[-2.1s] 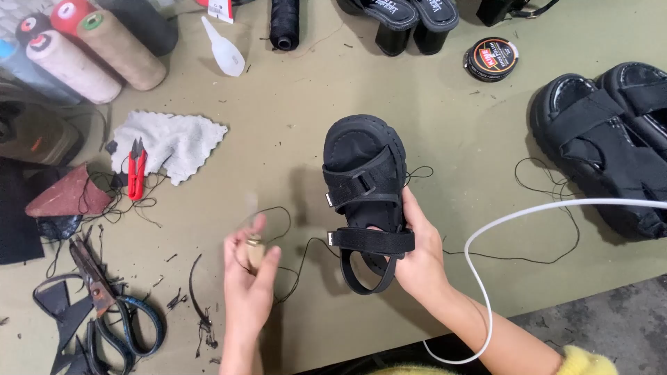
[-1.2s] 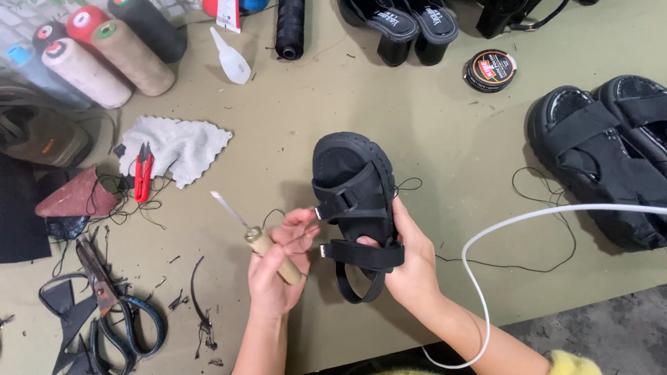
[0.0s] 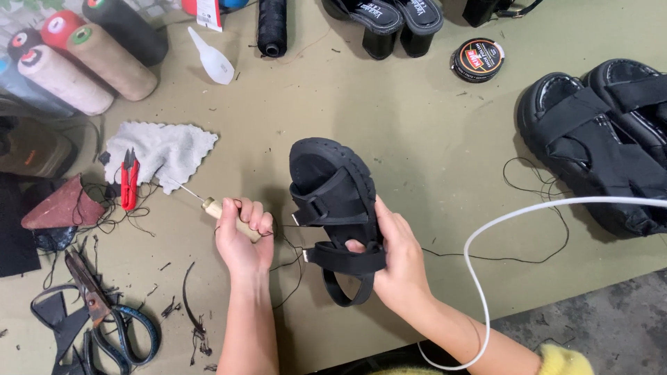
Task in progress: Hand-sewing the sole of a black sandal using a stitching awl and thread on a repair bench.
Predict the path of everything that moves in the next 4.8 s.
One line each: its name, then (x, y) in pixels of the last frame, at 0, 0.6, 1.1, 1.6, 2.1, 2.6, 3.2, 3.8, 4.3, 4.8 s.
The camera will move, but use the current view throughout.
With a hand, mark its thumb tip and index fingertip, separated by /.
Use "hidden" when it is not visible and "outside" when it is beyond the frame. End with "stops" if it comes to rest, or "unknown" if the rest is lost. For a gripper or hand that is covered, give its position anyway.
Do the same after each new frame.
black strappy sandal: (339, 219) (322, 216) (321, 222) (360, 213) (372, 210) (364, 210) (392, 208) (386, 207) (385, 210) (383, 211)
wooden-handled stitching awl: (215, 209) (268, 213) (278, 215) (296, 203) (288, 180) (305, 174) (358, 179) (352, 173) (351, 186) (352, 183)
long black sewing thread: (275, 235) (344, 197) (392, 213) (399, 213) (405, 214) (386, 231) (383, 251) stops
left hand: (228, 199)/(238, 214) (286, 220)/(278, 194) (304, 218)/(301, 217) (315, 212)/(315, 202) (307, 184)/(314, 191) (340, 174)/(339, 187) (376, 172)/(375, 191) (367, 169)/(357, 192) (366, 196)/(367, 192) (374, 192)/(363, 200)
right hand: (352, 241)/(368, 190) (355, 210)/(348, 220) (349, 242)/(337, 256) (402, 215)/(387, 230) (411, 216)/(397, 229) (390, 235)/(377, 244) (381, 261)/(382, 267) (382, 257)/(372, 259) stops

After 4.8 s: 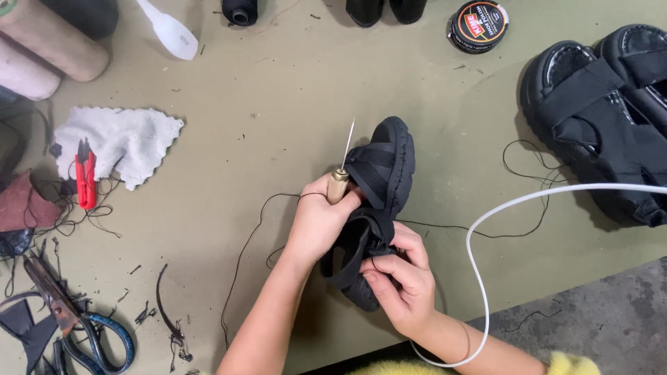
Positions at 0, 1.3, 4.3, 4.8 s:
black strappy sandal: (373, 213) (343, 219) (339, 233) (339, 233)
wooden-handled stitching awl: (339, 180) (287, 201) outside outside
long black sewing thread: (373, 260) (364, 261) (405, 180) (286, 270)
left hand: (363, 190)/(352, 199) (320, 197)/(312, 209) outside outside
right hand: (374, 270)/(363, 268) (356, 280)/(348, 277) unknown

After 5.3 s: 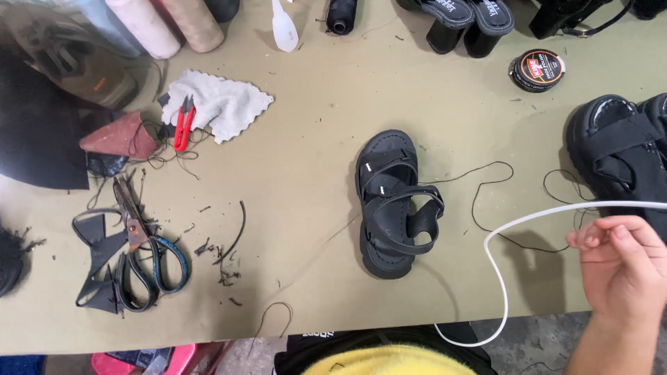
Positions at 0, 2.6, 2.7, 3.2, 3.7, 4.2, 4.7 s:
black strappy sandal: (390, 204) (395, 198) (393, 197) (398, 194) (387, 188) stops
wooden-handled stitching awl: hidden hidden (141, 270) (331, 196) (368, 173) stops
long black sewing thread: (328, 242) (442, 175) stops
right hand: (613, 233)/(601, 226) (427, 221)/(429, 188) (428, 222)/(424, 193) (422, 224)/(417, 198) (409, 222)/(404, 197) (406, 231)/(401, 201) (411, 221)/(402, 201)

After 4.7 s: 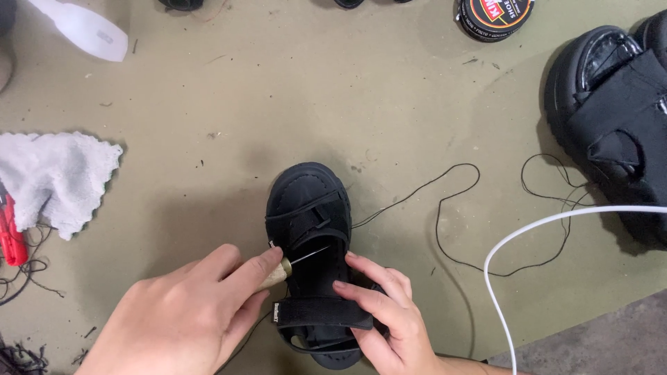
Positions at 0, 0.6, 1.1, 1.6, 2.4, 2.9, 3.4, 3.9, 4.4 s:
black strappy sandal: (313, 265) (313, 262) (319, 249) (317, 240) (312, 243) (311, 243) (312, 241) (311, 239) (315, 235)
wooden-handled stitching awl: (279, 271) (284, 263) (288, 261) (286, 262) (287, 260) (288, 259) (283, 264) (281, 268) (280, 277)
left hand: (259, 293)/(268, 252) (283, 282)/(260, 283) (289, 276)/(258, 280) (288, 280)/(255, 275) (289, 273)/(260, 272) (290, 273)/(261, 271) (284, 279)/(259, 266) (284, 286)/(257, 265) (280, 292)/(261, 263)
right hand: (356, 317)/(339, 289) (347, 323)/(333, 289) (351, 314)/(330, 289) (354, 295)/(326, 287) (340, 301)/(322, 289) (341, 298)/(322, 285) (340, 298)/(321, 285) (337, 299)/(323, 282) (341, 293)/(326, 278)

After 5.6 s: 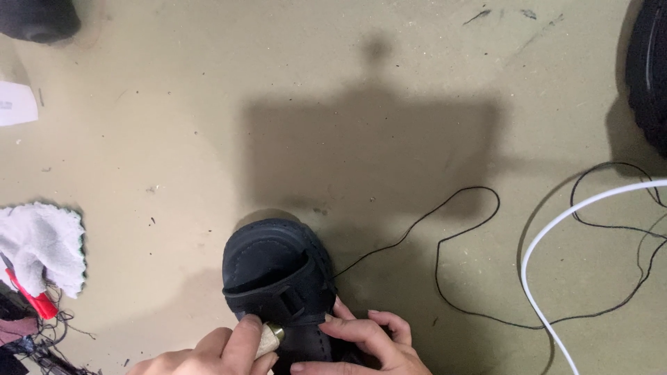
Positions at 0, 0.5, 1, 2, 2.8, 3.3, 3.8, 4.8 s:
black strappy sandal: (283, 303) (282, 334) outside outside outside (323, 370) (328, 362) (332, 364)
wooden-handled stitching awl: (269, 337) (243, 337) (235, 359) (239, 374) (259, 354) (264, 352) (267, 342) (270, 345)
long black sewing thread: (379, 250) (379, 250) (379, 250) (379, 250) (379, 250) (376, 292) (363, 336) (369, 336)
left hand: (272, 354)/(246, 312) (239, 358)/(241, 325) (261, 370)/(255, 342) outside (271, 371)/(268, 356) (274, 370)/(268, 350) (278, 360)/(270, 344) (280, 362)/(271, 345)
right hand: outside/(297, 360) outside outside outside outside/(298, 324) outside outside outside

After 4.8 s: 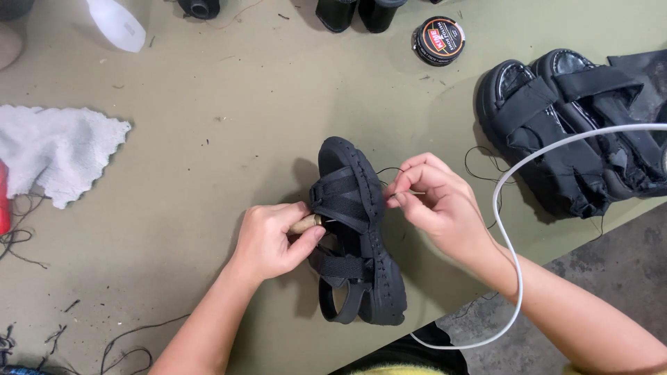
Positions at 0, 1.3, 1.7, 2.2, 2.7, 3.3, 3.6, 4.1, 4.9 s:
black strappy sandal: (356, 231) (356, 232) (364, 248) (394, 268) (367, 238) stops
wooden-handled stitching awl: (308, 223) (309, 226) (309, 244) (266, 287) (335, 301) (338, 291) stops
long black sewing thread: (394, 185) (397, 187) (395, 181) (436, 227) (411, 160) stops
left hand: (318, 231)/(304, 230) (320, 232)/(305, 236) (318, 253)/(285, 260) (260, 306)/(258, 303) (317, 333)/(332, 290) (340, 303)/(352, 261) (330, 303)/(350, 260) (321, 297)/(353, 259) (315, 293)/(354, 257)
right hand: (401, 194)/(400, 198) (356, 255)/(364, 183) (368, 273)/(345, 217) (431, 269)/(400, 258) (365, 252)/(393, 173) stops

